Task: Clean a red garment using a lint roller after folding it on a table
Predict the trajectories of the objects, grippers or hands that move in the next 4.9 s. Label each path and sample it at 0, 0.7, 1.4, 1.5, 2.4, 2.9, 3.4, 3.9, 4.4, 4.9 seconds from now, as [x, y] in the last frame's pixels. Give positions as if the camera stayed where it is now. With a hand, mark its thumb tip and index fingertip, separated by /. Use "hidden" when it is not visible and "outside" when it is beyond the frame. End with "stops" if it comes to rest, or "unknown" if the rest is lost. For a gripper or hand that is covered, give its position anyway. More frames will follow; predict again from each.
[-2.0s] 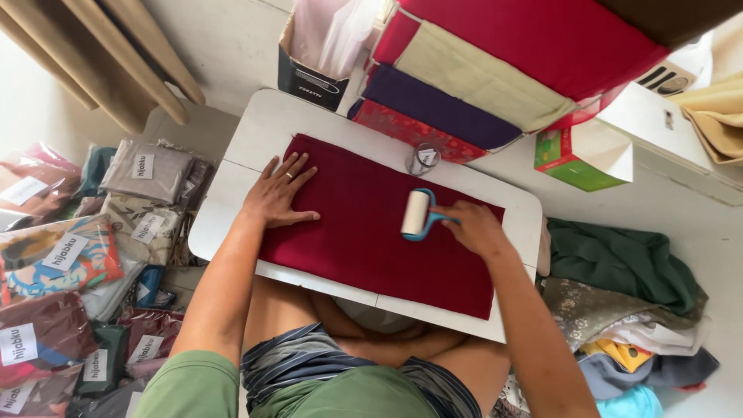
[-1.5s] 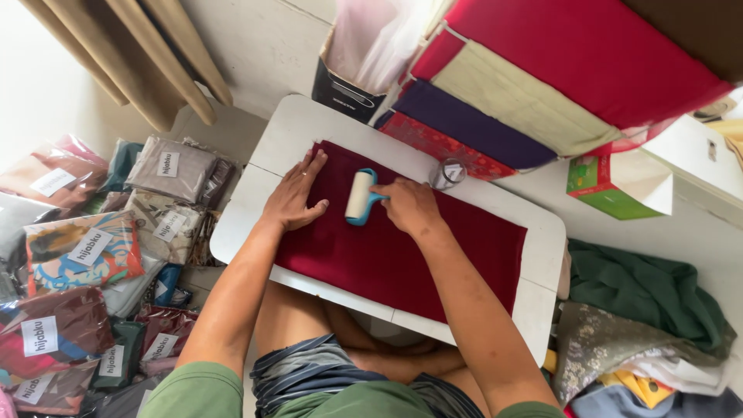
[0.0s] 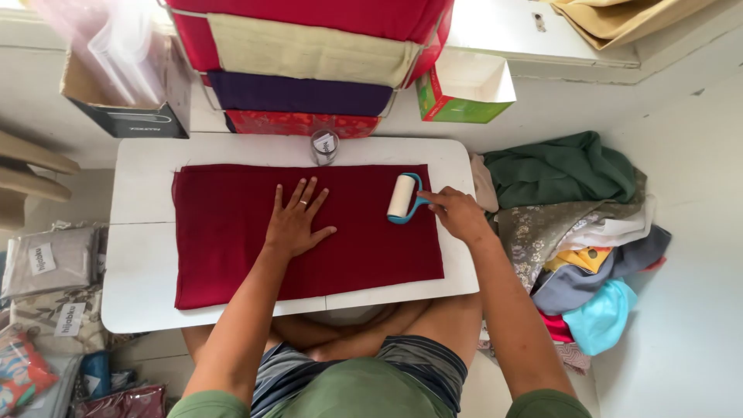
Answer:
blue lint roller: [409, 199] [411, 173] [424, 248] [421, 215] [426, 270] [351, 282] [220, 292] [340, 233] [198, 216] [192, 201]
left hand: [336, 229]/[326, 191] [339, 232]/[327, 193] [336, 233]/[326, 194] [329, 235]/[317, 197] [225, 273]/[211, 242] [199, 263]/[183, 236] [173, 275]/[160, 251] [184, 276]/[176, 254] stops
right hand: [433, 207]/[420, 195] [415, 186]/[419, 172] [427, 268]/[431, 251] [423, 235]/[429, 219] [446, 288]/[433, 271] [371, 288]/[355, 279] [250, 297]/[228, 286] [359, 239]/[343, 231] [222, 218]/[202, 209] [220, 206]/[197, 196]

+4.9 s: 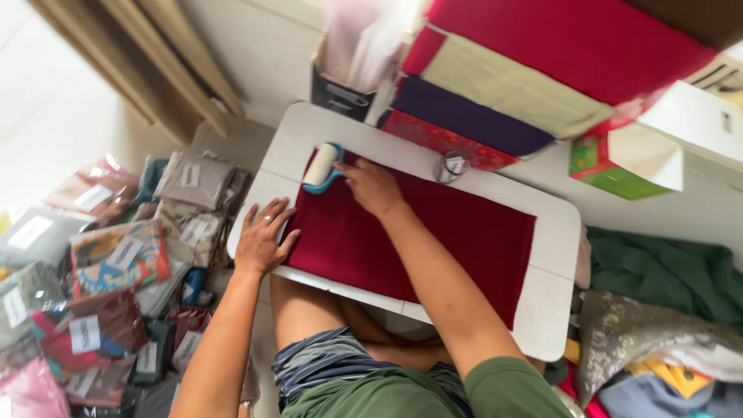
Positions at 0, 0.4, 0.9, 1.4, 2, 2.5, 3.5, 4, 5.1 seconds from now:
dark red garment: [409, 237] [409, 237] [409, 237] [409, 237] [409, 237] [412, 243] [483, 203] [410, 259] [411, 245]
blue lint roller: [327, 170] [417, 205] [539, 241] [650, 158] [642, 175] stops
left hand: [300, 231]/[295, 209] [299, 231]/[295, 208] [298, 229]/[293, 203] [292, 211]/[279, 185] [343, 171]/[365, 149] [343, 165]/[355, 162] [342, 160]/[342, 160] [309, 289]/[303, 272] [369, 216]/[363, 175]
right hand: [350, 181]/[335, 166] [443, 216]/[430, 202] [566, 257]/[558, 237] [663, 182]/[681, 158] [516, 220]/[522, 199] [513, 226]/[513, 216] [634, 268]/[637, 260] [504, 346]/[505, 332] [485, 254]/[520, 224]

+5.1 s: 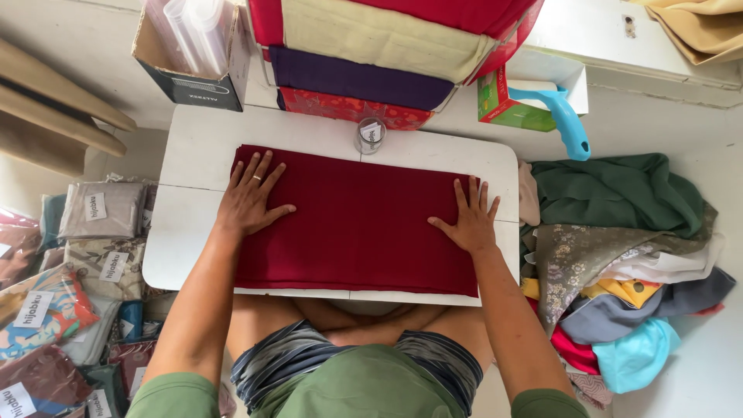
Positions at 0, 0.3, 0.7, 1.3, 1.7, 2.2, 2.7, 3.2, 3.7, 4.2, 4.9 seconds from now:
blue lint roller: [553, 107] [553, 107] [553, 107] [581, 144] [467, 255] [470, 195] [477, 283] [378, 257] [286, 256] [248, 257] [484, 249]
left hand: [297, 208]/[282, 165] [289, 227]/[273, 183] [281, 240]/[265, 191] [270, 255]/[248, 213] [271, 259]/[247, 214] [271, 259]/[246, 214] [271, 264]/[247, 218] [237, 244]/[220, 218] [215, 238]/[220, 218] [216, 239]/[219, 219] [258, 266]/[236, 221]
right hand: [427, 219]/[458, 180] [421, 242]/[447, 198] [457, 208]/[487, 180] [579, 192]/[600, 161] [472, 281]/[477, 261] [472, 219]/[479, 200] [505, 312]/[490, 288] [404, 269]/[384, 255] [294, 265]/[281, 253] [271, 269]/[258, 256] [509, 268]/[499, 253]

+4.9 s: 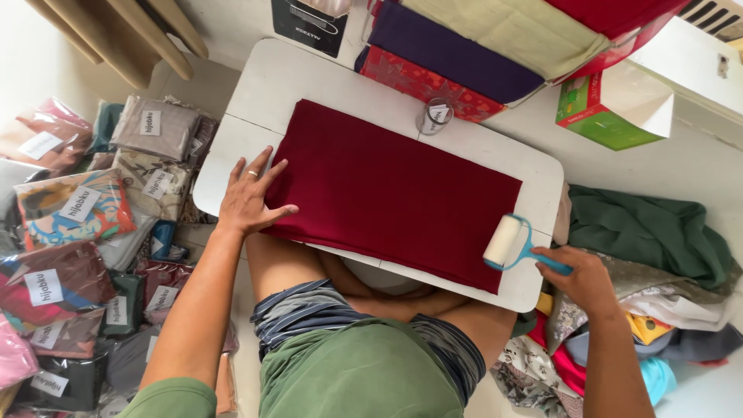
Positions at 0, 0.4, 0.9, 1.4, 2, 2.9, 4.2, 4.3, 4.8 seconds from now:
blue lint roller: [514, 246] [415, 202] [307, 166] [330, 162] [299, 122] [514, 190] [497, 268] [494, 284] [522, 184]
left hand: [297, 209]/[287, 160] [296, 201]/[280, 157] [285, 201]/[271, 147] [281, 201]/[281, 159] [283, 199]/[284, 167] [282, 195]/[283, 167] [295, 199]/[279, 156] [297, 201]/[279, 158] [300, 204]/[282, 159]
right hand: [536, 268]/[530, 252] [433, 209]/[425, 197] [326, 174]/[317, 163] [349, 173]/[340, 158] [322, 128]/[309, 117] [541, 202]/[532, 191] [496, 289]/[504, 272] [494, 302]/[501, 287] [514, 206]/[525, 192]

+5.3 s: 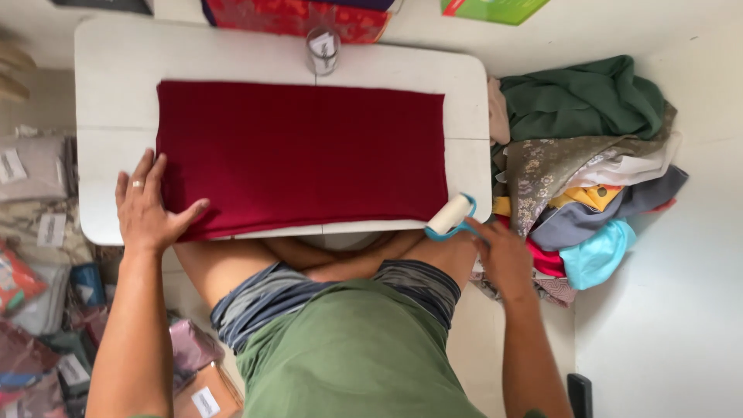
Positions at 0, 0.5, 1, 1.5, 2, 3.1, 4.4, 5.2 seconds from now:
blue lint roller: [454, 218] [379, 184] [192, 208] [385, 192] [437, 159] [277, 118] [427, 109] outside
left hand: [207, 206]/[162, 157] [163, 188]/[130, 157] [144, 178]/[137, 157] [185, 187]/[141, 158] [196, 201]/[149, 160] [195, 197]/[149, 161] [197, 199]/[158, 165] [171, 183]/[149, 156]
right hand: [477, 238]/[467, 215] [404, 192]/[388, 182] [225, 210]/[200, 204] [409, 201]/[394, 189] [464, 173]/[449, 156] [302, 124]/[282, 114] [449, 110]/[443, 107] outside

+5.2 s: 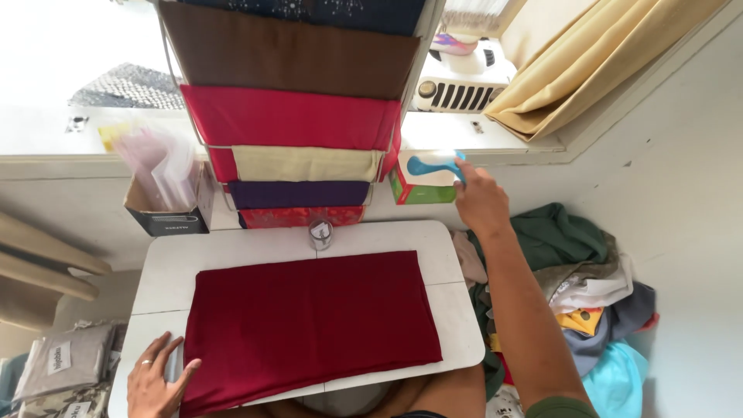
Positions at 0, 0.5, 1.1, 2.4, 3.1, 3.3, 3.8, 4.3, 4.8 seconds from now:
dark red garment: [311, 323] [311, 323] [316, 317] [317, 342] [313, 320] stops
blue lint roller: [439, 166] [438, 189] [438, 189] [438, 189] [438, 189] [438, 189] [438, 189] [438, 189] [437, 179]
left hand: [195, 356]/[180, 335] [210, 297]/[210, 275] [217, 278]/[220, 272] [224, 381]/[226, 365] [263, 337]/[252, 304] [262, 340]/[250, 305] [257, 335]/[246, 307] [266, 323]/[256, 300] [228, 350]/[216, 318]
right hand: [458, 183]/[457, 159] [391, 244]/[394, 232] [407, 252]/[405, 245] [414, 329]/[418, 321] [384, 321]/[390, 287] [398, 329]/[406, 303] [512, 350]/[523, 342] [449, 223]/[468, 233] [452, 187]/[459, 171]

